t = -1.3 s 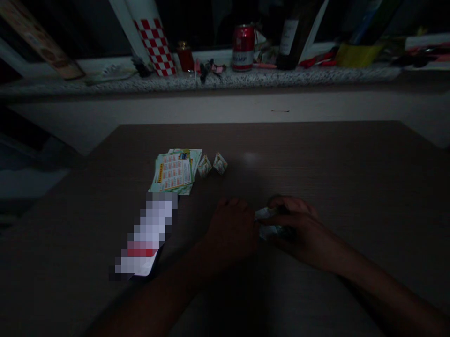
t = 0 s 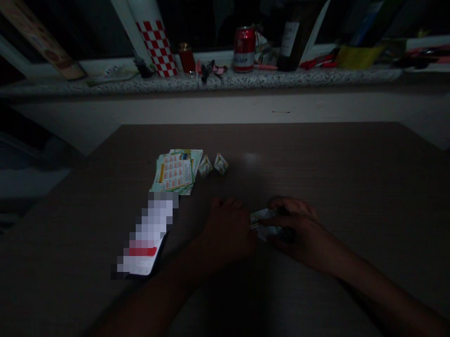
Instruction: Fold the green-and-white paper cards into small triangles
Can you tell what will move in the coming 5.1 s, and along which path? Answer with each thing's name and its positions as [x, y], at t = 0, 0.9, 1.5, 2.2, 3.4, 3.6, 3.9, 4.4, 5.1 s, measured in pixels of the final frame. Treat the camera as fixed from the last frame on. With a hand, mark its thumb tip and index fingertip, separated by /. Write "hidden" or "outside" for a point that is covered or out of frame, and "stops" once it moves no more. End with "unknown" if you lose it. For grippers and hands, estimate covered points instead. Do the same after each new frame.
green-and-white paper card: [264, 224] [262, 218] [273, 220] [275, 223] [269, 226] [266, 237] [265, 232] [261, 230] [268, 221]
left hand: [255, 232]/[247, 227] [253, 231]/[255, 227] [271, 232]/[269, 234] [266, 223]/[261, 228] [267, 215]/[267, 218] [269, 222]/[269, 222] [268, 224]/[262, 204] [258, 219]/[256, 200] [269, 248]/[272, 225]
right hand: [273, 236]/[259, 223] [275, 236]/[266, 234] [281, 235]/[278, 236] [281, 234]/[283, 236] [283, 220]/[284, 215] [279, 221]/[279, 217] [278, 220]/[274, 222] [276, 225]/[269, 226] [276, 222]/[270, 221]

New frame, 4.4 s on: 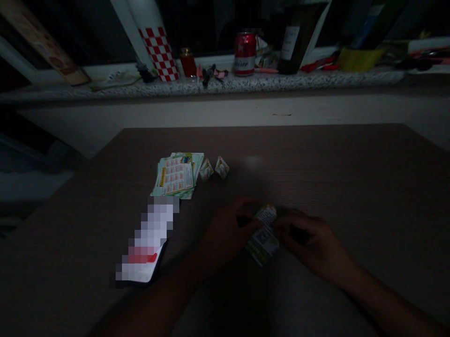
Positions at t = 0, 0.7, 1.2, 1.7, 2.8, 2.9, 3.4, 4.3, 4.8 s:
green-and-white paper card: [264, 236] [270, 227] [268, 225] [263, 229] [263, 225] stops
left hand: [260, 224]/[258, 204] [272, 254]/[275, 231] [268, 254]/[268, 240] [249, 246]/[257, 242] [251, 233]/[253, 235] [252, 231]/[252, 233] [253, 226]/[251, 229] stops
right hand: [279, 231]/[272, 232] [279, 227]/[273, 226] [275, 233]/[270, 229] [274, 235]/[268, 228] [274, 235]/[267, 228] [274, 235]/[267, 228] [275, 239]/[267, 229] [274, 239]/[267, 229] [275, 240]/[260, 226]

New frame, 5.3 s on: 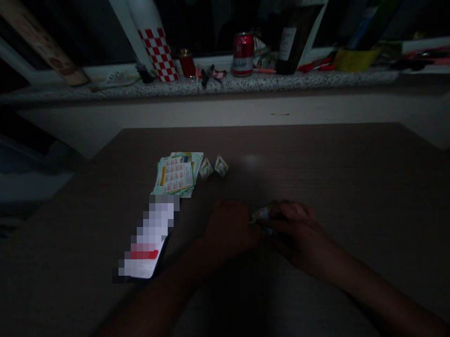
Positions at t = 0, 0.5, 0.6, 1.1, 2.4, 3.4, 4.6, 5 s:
green-and-white paper card: [262, 219] [262, 217] [262, 217] [261, 218] [258, 222] [268, 227] [274, 234] [272, 232]
left hand: [257, 225]/[248, 224] [265, 228]/[249, 223] [266, 230]/[249, 223] [267, 232]/[250, 223] [241, 226]/[238, 226] [264, 233]/[264, 235] [270, 237]/[265, 238] [263, 231]/[261, 231]
right hand: [272, 237]/[258, 226] [275, 235]/[257, 227] [276, 234]/[257, 226] [275, 235]/[257, 226] [270, 235]/[258, 223] [276, 235]/[271, 233] [282, 242]/[277, 243] [282, 242]/[281, 242]

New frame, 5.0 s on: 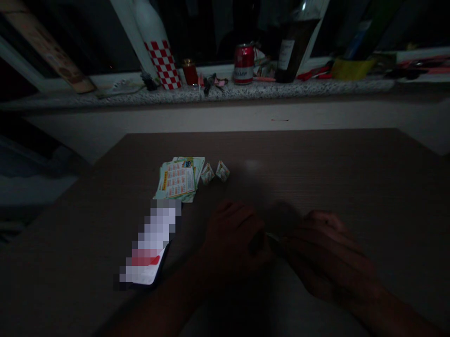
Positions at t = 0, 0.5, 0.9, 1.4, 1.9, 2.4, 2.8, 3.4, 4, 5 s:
green-and-white paper card: [273, 238] [274, 231] [274, 238] [270, 231] [280, 238] [282, 240] [280, 234] [266, 215] [280, 235] [290, 225]
left hand: [264, 237]/[262, 237] [254, 229]/[255, 228] [259, 234]/[260, 233] [257, 231]/[258, 224] [275, 245]/[276, 244] [280, 258]/[277, 262] [273, 257]/[274, 259] [276, 245]/[282, 235] [276, 243]/[275, 244] [251, 220]/[249, 224]
right hand: [283, 248]/[282, 248] [294, 239]/[290, 240] [290, 244]/[286, 247] [295, 238]/[291, 239] [289, 242]/[286, 246] [290, 240]/[290, 247] [296, 223]/[299, 227] [283, 240]/[274, 231] [286, 244]/[284, 246] [310, 239]/[307, 247]

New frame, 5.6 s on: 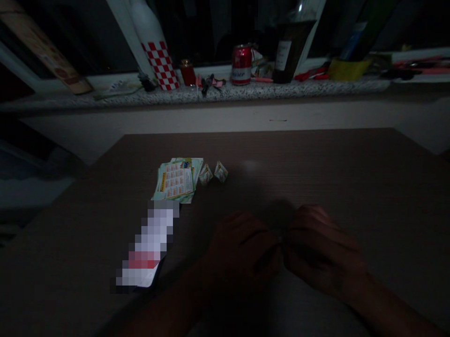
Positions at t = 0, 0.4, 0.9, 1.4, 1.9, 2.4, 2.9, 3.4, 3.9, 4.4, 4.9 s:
green-and-white paper card: [279, 236] [277, 238] [275, 225] [264, 236] [264, 243] [259, 241] [260, 240] [261, 239] [260, 233] [260, 234] [263, 238]
left hand: [276, 247]/[278, 246] [276, 254]/[278, 255] [258, 235]/[261, 237] [258, 219]/[259, 220] [259, 237]/[262, 235] [261, 259]/[264, 240] [253, 258]/[255, 248] [250, 249]/[252, 250] [248, 242]/[248, 243] [250, 244]/[251, 249] [259, 249]/[255, 248]
right hand: [287, 244]/[285, 248] [290, 236]/[290, 243] [299, 217]/[300, 221] [279, 228]/[275, 227] [276, 241]/[271, 239] [275, 254]/[264, 245] [273, 254]/[262, 244] [274, 253]/[262, 244] [275, 251]/[265, 246] [274, 249]/[264, 245] [273, 248]/[266, 247]

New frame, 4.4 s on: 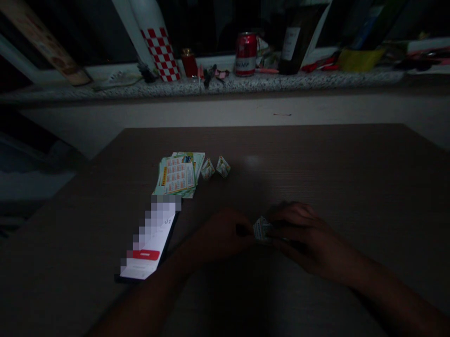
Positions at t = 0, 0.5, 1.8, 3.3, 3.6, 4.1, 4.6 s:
green-and-white paper card: [263, 229] [266, 234] [268, 234] [268, 235] [265, 235] [264, 233] [280, 229]
left hand: [252, 240]/[253, 245] [261, 245]/[258, 244] [260, 231]/[253, 232] [260, 234]/[246, 233] [244, 234]/[233, 235] [250, 236]/[248, 230] [271, 232]/[269, 231]
right hand: [277, 245]/[266, 241] [276, 244]/[269, 243] [272, 234]/[267, 233] [283, 234]/[279, 237] [285, 234]/[281, 237] [271, 236]/[262, 219] [279, 230]/[280, 218]

